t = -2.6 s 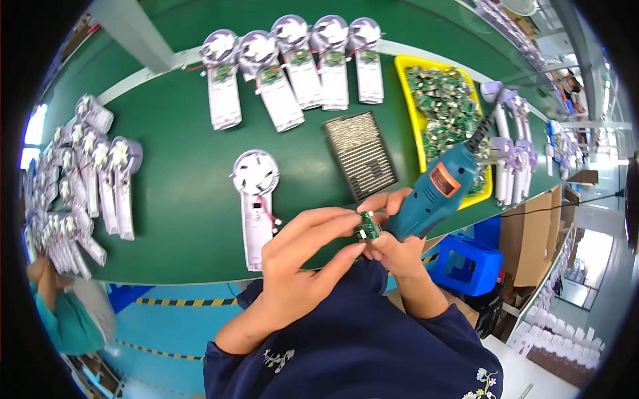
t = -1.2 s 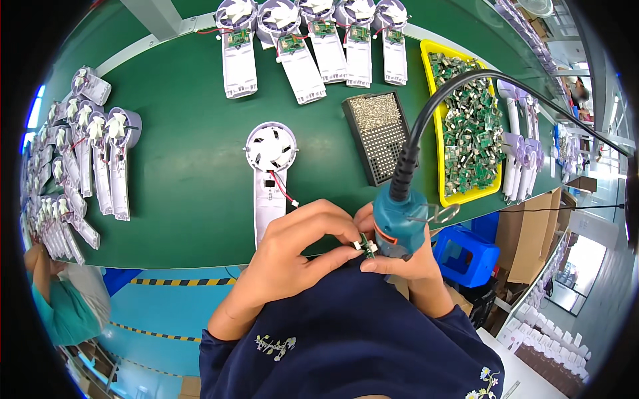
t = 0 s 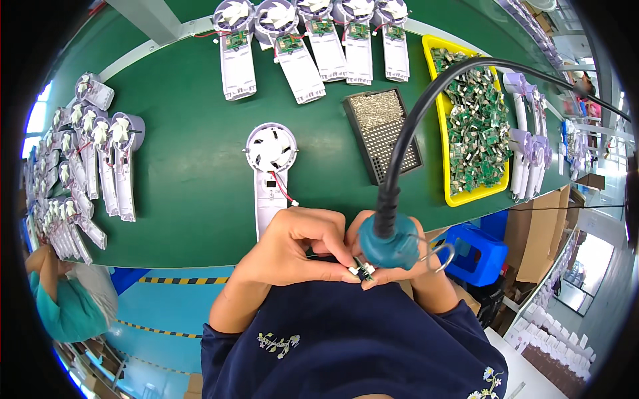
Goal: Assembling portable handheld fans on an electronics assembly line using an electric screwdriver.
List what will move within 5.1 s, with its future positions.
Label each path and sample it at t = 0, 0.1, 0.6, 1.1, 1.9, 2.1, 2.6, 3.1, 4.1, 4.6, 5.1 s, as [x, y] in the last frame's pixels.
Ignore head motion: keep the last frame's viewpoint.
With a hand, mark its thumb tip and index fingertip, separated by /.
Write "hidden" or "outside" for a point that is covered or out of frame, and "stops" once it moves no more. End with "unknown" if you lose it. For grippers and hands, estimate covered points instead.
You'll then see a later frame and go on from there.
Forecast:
teal electric screwdriver: [389, 242] [396, 232] [403, 181] [388, 179] [328, 167] [355, 157] [349, 149] [342, 150] [345, 145] [347, 149] [342, 148]
small green circuit board: [362, 269] [364, 264] [365, 217] [343, 219] [307, 192] [312, 193] [316, 195] [312, 197] stops
lilac handheld fan body: [272, 183] [272, 183] [272, 183] [275, 184] [293, 189] [303, 189] [312, 188] [309, 188] stops
left hand: [354, 279]/[352, 263] [354, 275]/[354, 258] [269, 209]/[281, 179] [270, 181]/[268, 173] [289, 188]/[285, 179] [296, 191]/[293, 182] [300, 196]/[297, 184] [297, 200]/[295, 187] [295, 199]/[294, 191] [293, 194]/[286, 186] [305, 208]/[305, 188]
right hand: [363, 291]/[355, 248] [363, 288]/[353, 247] [363, 241]/[355, 198] [340, 236]/[341, 197] [315, 204]/[324, 175] [324, 197]/[334, 181] [323, 193]/[335, 178] [318, 195]/[331, 173] [318, 194]/[330, 175] [319, 198]/[330, 172] [317, 194]/[330, 177]

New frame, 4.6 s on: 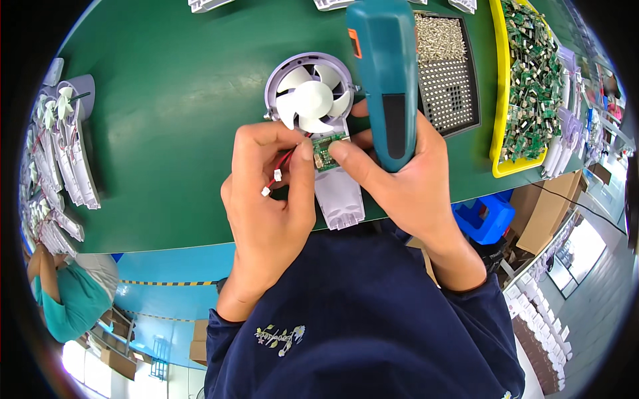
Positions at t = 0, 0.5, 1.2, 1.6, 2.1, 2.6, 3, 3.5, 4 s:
teal electric screwdriver: [385, 85] [379, 83] [404, 89] [599, 199] [582, 167] [575, 156] [579, 174] [571, 256] [564, 273]
small green circuit board: [329, 152] [327, 152] [334, 144] [339, 134] [367, 121] [362, 121] [375, 122] [391, 119] [390, 118]
lilac handheld fan body: [327, 143] [326, 140] [332, 138] [339, 129] [370, 115] [364, 116] [375, 118] [388, 116] [386, 116]
left hand: [303, 145]/[292, 134] [320, 166]/[322, 138] [328, 160]/[326, 130] [332, 153]/[332, 122] [361, 135]/[361, 107] [356, 137]/[355, 108] [369, 140]/[369, 108] [373, 139]/[384, 109] [370, 140]/[382, 108]
right hand: [340, 151]/[357, 114] [339, 147]/[357, 122] [368, 152]/[379, 121] [594, 274]/[625, 180] [587, 233]/[611, 138] [577, 230]/[600, 123] [578, 251]/[607, 142] [541, 324]/[595, 238] [523, 328]/[567, 234]

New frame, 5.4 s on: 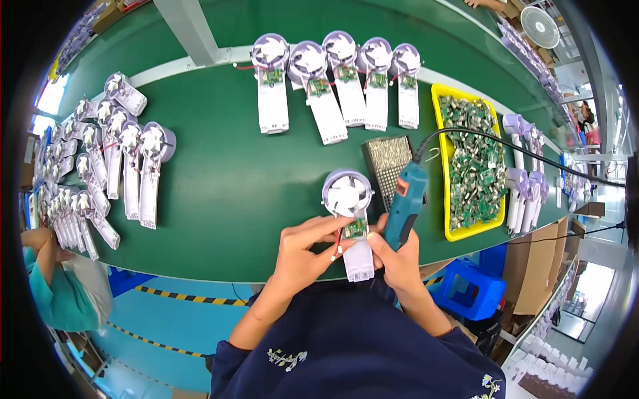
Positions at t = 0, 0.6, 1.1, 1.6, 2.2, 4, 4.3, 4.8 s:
teal electric screwdriver: [404, 207] [396, 214] [399, 209] [436, 181] [433, 207] stops
lilac handheld fan body: [353, 225] [348, 229] [346, 227] [229, 126] [238, 73] outside [365, 3] [365, 3]
lilac fan body with circuit board: [272, 84] [272, 84] [272, 84] [272, 84] [271, 73] outside [387, 5] [387, 5]
lilac fan body with circuit board: [319, 94] [319, 94] [319, 94] [319, 94] [319, 94] [319, 94] [346, 25] [360, 13]
lilac fan body with circuit board: [345, 79] [345, 79] [345, 79] [345, 79] [345, 79] outside [410, 9] [410, 9]
lilac fan body with circuit board: [375, 85] [375, 85] [375, 85] [375, 85] [374, 79] [379, 7] [385, 15] [396, 24]
lilac fan body with circuit board: [407, 86] [407, 86] [407, 86] [407, 86] [404, 74] [401, 11] [405, 19] [413, 24]
left hand: [349, 242]/[349, 216] [346, 244]/[346, 223] [345, 242]/[345, 218] [229, 132]/[225, 112] [294, 95]/[241, 65] [322, 2]/outside [336, 23]/[328, 2] [348, 36]/[340, 18]
right hand: [369, 235]/[375, 225] [363, 241]/[371, 231] [368, 234]/[374, 221] [423, 198]/[448, 180] [348, 98]/[384, 70] [373, 19]/[381, 5] [390, 18]/[398, 20] [409, 29]/[413, 27]

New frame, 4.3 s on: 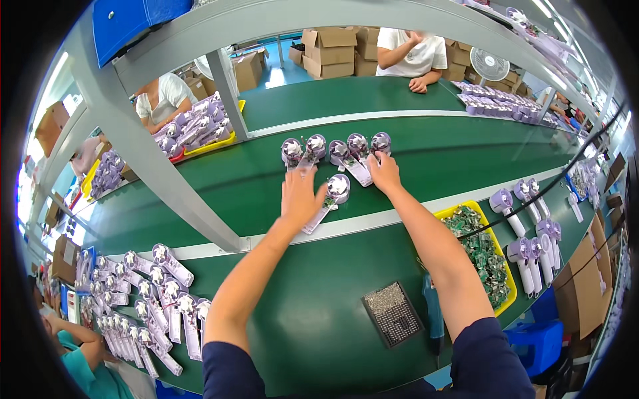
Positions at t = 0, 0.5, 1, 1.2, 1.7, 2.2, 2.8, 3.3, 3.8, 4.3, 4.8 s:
lilac fan body with circuit board: [327, 201] [337, 177] [367, 180] [367, 180] [367, 180] [367, 180] [367, 180] [367, 180] [367, 180] hidden hidden
lilac fan body with circuit board: [363, 155] [376, 156] hidden hidden hidden hidden hidden hidden hidden hidden hidden
lilac handheld fan body: [204, 322] [204, 322] [204, 322] [204, 322] [236, 322] [266, 334] [273, 374] [301, 352] [331, 354] [336, 348] [337, 349]
lilac handheld fan body: [190, 326] [190, 326] [190, 326] [190, 326] [217, 325] [244, 338] [249, 364] [271, 353] [294, 352] [301, 346] [304, 351]
lilac handheld fan body: [174, 311] [174, 311] [174, 311] [174, 311] [189, 306] [218, 320] [242, 338] stops
lilac handheld fan body: [161, 287] [161, 287] [161, 287] [161, 287] [174, 283] [194, 298] [218, 313] stops
lilac handheld fan body: [153, 305] [153, 305] [153, 305] [153, 305] [166, 297] [186, 312] [205, 329] stops
lilac handheld fan body: [153, 325] [153, 325] [153, 325] [153, 325] [157, 313] [173, 327] [193, 343] stops
lilac handheld fan body: [160, 352] [160, 352] [160, 352] [160, 352] [163, 341] [173, 354] [191, 370] stops
small green circuit board: hidden hidden hidden hidden hidden hidden hidden hidden hidden [383, 364] [371, 371]
left hand: [325, 187]/[313, 168] [339, 193]/[328, 177] [373, 219]/[357, 198] [309, 301]/[302, 292] [183, 304]/[167, 297] [205, 328]/[187, 317] [226, 358]/[214, 341] [305, 347]/[308, 342] [334, 355]/[337, 353] [328, 360]/[326, 349] [368, 382]/[362, 368]
right hand: [368, 158]/[376, 153] [387, 158]/[391, 152] [373, 167]/[377, 147] [298, 249]/[293, 226] [186, 304]/[179, 283] [213, 326]/[209, 309] [267, 355]/[248, 319] [484, 282]/[482, 271] [456, 250]/[456, 246] [393, 352]/[387, 348] [374, 383]/[377, 360]

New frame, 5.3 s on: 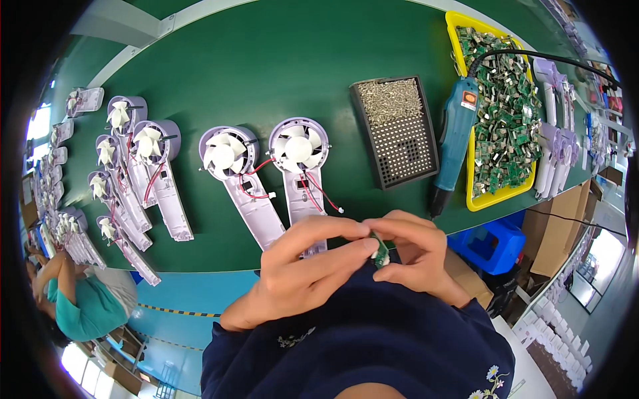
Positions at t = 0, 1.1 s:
small green circuit board: [378, 250] [361, 267]
left hand: [353, 255]/[365, 242] [350, 270]/[347, 258]
right hand: [367, 276]/[366, 216] [363, 281]/[355, 249]

